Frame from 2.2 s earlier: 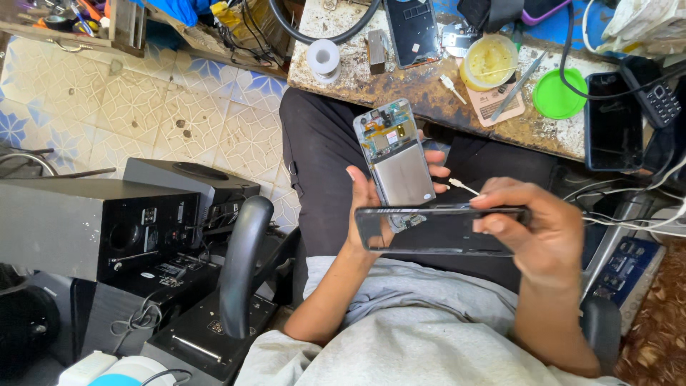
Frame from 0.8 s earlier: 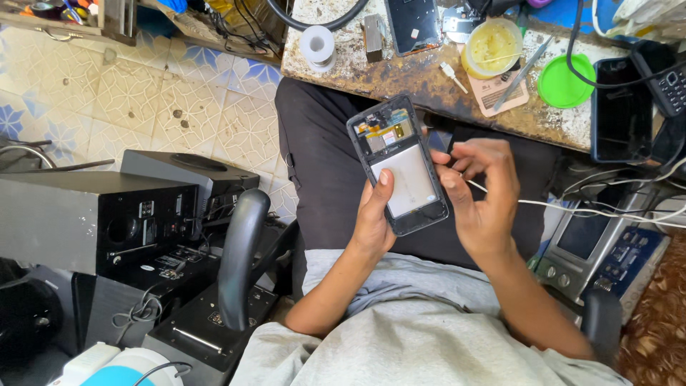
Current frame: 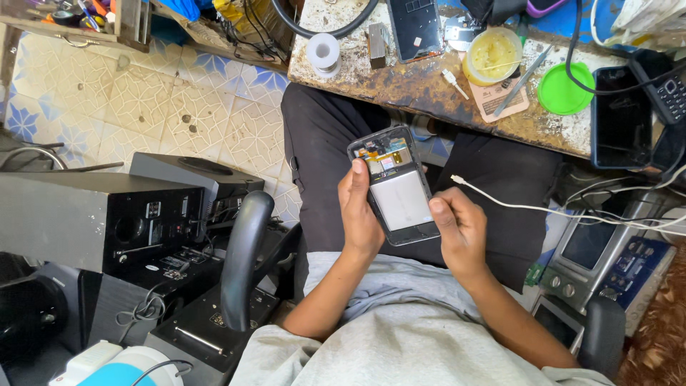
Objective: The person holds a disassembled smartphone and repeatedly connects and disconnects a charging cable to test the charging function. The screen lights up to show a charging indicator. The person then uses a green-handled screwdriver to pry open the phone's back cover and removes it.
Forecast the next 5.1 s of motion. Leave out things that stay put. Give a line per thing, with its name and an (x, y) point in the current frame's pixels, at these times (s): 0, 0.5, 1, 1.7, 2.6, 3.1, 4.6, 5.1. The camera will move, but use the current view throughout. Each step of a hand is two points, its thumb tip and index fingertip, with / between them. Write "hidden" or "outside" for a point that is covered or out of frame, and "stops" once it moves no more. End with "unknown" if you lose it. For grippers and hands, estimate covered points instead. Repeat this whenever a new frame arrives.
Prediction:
opened smartphone: (393, 186) (429, 202) (405, 189) (460, 128) (414, 123) (381, 114) (367, 105) (356, 46)
black phone back frame: (393, 186) (429, 204) (405, 189) (460, 128) (414, 123) (381, 114) (367, 105) (356, 46)
tub of yellow flux: (492, 56) (492, 56) (492, 56) (492, 56) (492, 56) (492, 56) (573, 20) (567, 42)
left hand: (358, 154)/(396, 167) (408, 173)/(419, 200) (363, 143)/(383, 171) (432, 170)/(437, 202) (406, 167)/(410, 200) (373, 146)/(403, 120) (333, 105)/(382, 68) (310, 41)/outside
right hand: (437, 197)/(433, 216) (470, 149)/(459, 162) (440, 175)/(427, 183) (496, 157)/(476, 184) (457, 156)/(443, 179) (428, 154)/(431, 188) (518, 48)/(528, 16) (511, 44)/(510, 41)

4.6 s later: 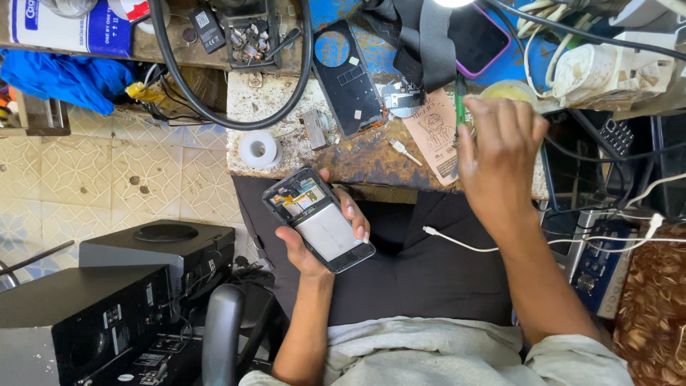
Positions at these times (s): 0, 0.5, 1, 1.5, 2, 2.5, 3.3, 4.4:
opened smartphone: (318, 220) (291, 176) (266, 173) (278, 162) (273, 177) (336, 224) (418, 247) (426, 231)
black phone back frame: (318, 220) (291, 176) (266, 173) (278, 162) (273, 177) (336, 224) (418, 247) (426, 231)
white charging cable: (474, 249) (474, 249) (474, 249) (474, 249) (474, 249) (459, 257) (493, 287) (615, 312)
green-handled screwdriver: (460, 102) (460, 102) (453, 103) (461, 146) (439, 222) (487, 280) (528, 329) (508, 322)
tub of yellow flux: (510, 94) (507, 108) stops
left hand: (281, 233)/(326, 172) (237, 188)/(254, 129) (219, 188)/(240, 126) (223, 175)/(275, 103) (222, 175)/(276, 116) (282, 202)/(338, 170) (387, 230)/(420, 185) (390, 224)/(460, 192)
right hand: (462, 128)/(466, 102) (454, 115)/(452, 109) (442, 128)/(447, 122) (461, 152)/(482, 146) (419, 226)/(424, 215) (451, 272)/(465, 270) (488, 300)/(506, 296) (476, 286)/(493, 274)

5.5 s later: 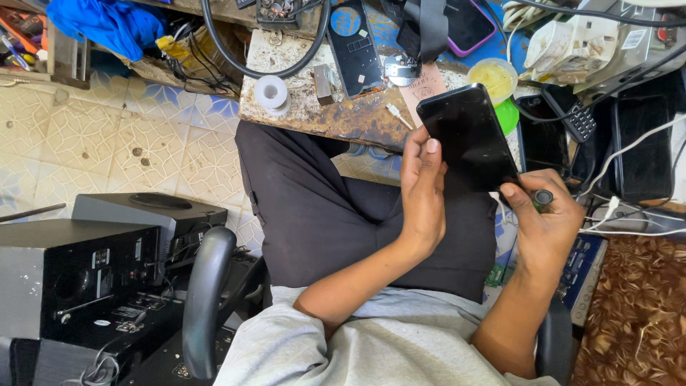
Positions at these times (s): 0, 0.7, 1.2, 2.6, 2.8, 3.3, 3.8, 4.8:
opened smartphone: (469, 139) (458, 151) (453, 155) (450, 161) (448, 151) (460, 144) (445, 134) (445, 136)
white charging cable: (504, 212) (596, 228) (595, 229) (585, 228) (586, 228) (494, 207) (489, 187) (486, 186)
green-handled screwdriver: (541, 199) (526, 217) (514, 225) (506, 220) (512, 214) (534, 201) (502, 204) (491, 197)
left hand: (432, 143)/(438, 130) (425, 137)/(442, 113) (413, 140)/(442, 106) (441, 151)/(435, 124) (461, 149)/(438, 132) (471, 152)/(434, 127) (449, 142)/(411, 123) (439, 141)/(410, 124)
right hand: (504, 182)/(516, 188) (492, 189)/(507, 185) (482, 195)/(498, 188) (474, 201)/(486, 193) (485, 194)/(492, 189) (514, 178)/(506, 177) (480, 189)/(492, 178) (476, 181)/(487, 179)

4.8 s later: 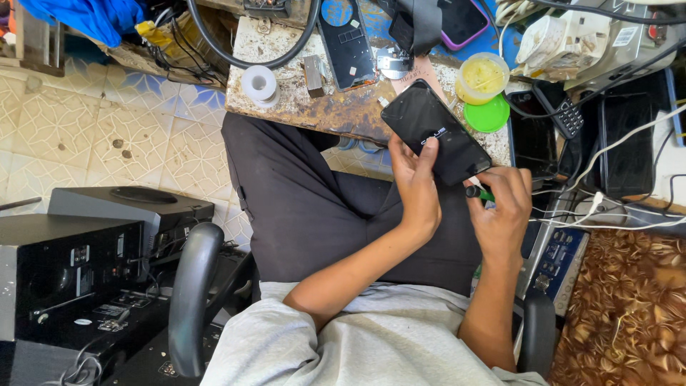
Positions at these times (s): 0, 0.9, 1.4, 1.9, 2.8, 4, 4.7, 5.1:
opened smartphone: (436, 133) (401, 141) (392, 153) (393, 159) (423, 223) (361, 218) (351, 230) (375, 232)
black phone back frame: hidden (400, 144) hidden hidden hidden (361, 211) hidden hidden
white charging cable: (476, 183) (454, 193) (462, 208) stops
green-handled screwdriver: (481, 194) (481, 225) (460, 220) (455, 220) (484, 231) (416, 242) (397, 260) (414, 251)
left hand: (431, 138)/(402, 120) (402, 133)/(386, 129) (399, 147)/(369, 140) (421, 159)/(364, 136) (410, 240)/(437, 196) (349, 230)/(316, 180) (355, 206)/(339, 202) (371, 206)/(382, 206)
right hand: (467, 178)/(477, 177) (461, 193)/(453, 174) (441, 193)/(433, 183) (438, 199)/(428, 185) (456, 214)/(443, 204) (404, 239)/(390, 221) (385, 249)/(375, 234) (396, 242)/(392, 217)

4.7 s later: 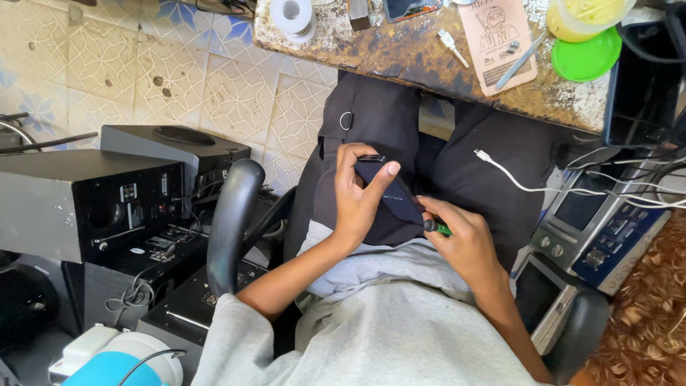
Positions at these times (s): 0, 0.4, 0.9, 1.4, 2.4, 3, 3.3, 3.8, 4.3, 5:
opened smartphone: (390, 193) (414, 198) (441, 203) (440, 196) (415, 170) (402, 170) (395, 173) (403, 215) stops
black phone back frame: hidden hidden (453, 189) (461, 185) (431, 164) (441, 149) (489, 154) (489, 145) (443, 172) (364, 70)
green-handled screwdriver: (438, 227) (460, 221) (500, 215) (500, 201) (464, 209) (464, 204) (493, 198) (505, 192) (486, 193) outside
left hand: (397, 165)/(378, 158) (417, 168)/(429, 168) (457, 188)/(443, 143) (471, 219)/(432, 152) (418, 164)/(425, 109) (392, 151)/(416, 112) (369, 144)/(415, 114) (412, 191)/(412, 189) (359, 126)/(373, 123) (328, 87)/(351, 98)
right hand: (426, 214)/(416, 197) (439, 208)/(439, 180) (480, 196)/(466, 189) (481, 187)/(472, 178) (431, 222)/(450, 170) (438, 208)/(459, 167) (526, 202)/(477, 167) (555, 173)/(459, 172) (498, 181)/(445, 190) (499, 21)/outside

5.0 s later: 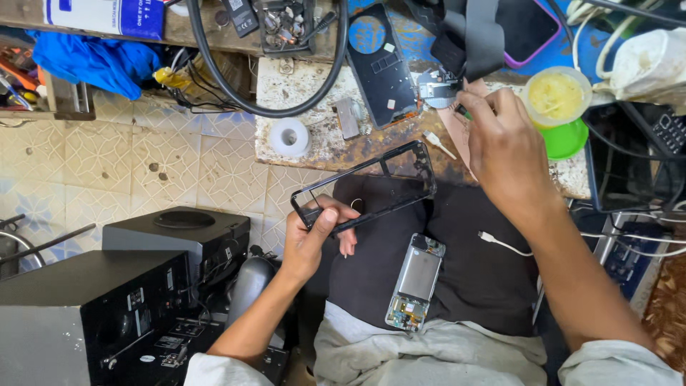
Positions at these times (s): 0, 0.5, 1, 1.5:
black phone back frame: (364, 189) (335, 175) (331, 173) (326, 170)
small black and silver phone part: (438, 89) (425, 87) (438, 108) (433, 112)
left hand: (334, 212)/(356, 214) (307, 203)/(327, 208) (305, 201)/(325, 206) (302, 199)/(318, 206)
right hand: (477, 126)/(462, 98) (437, 90)/(429, 59) (445, 124)/(432, 94) (448, 76)/(427, 68)

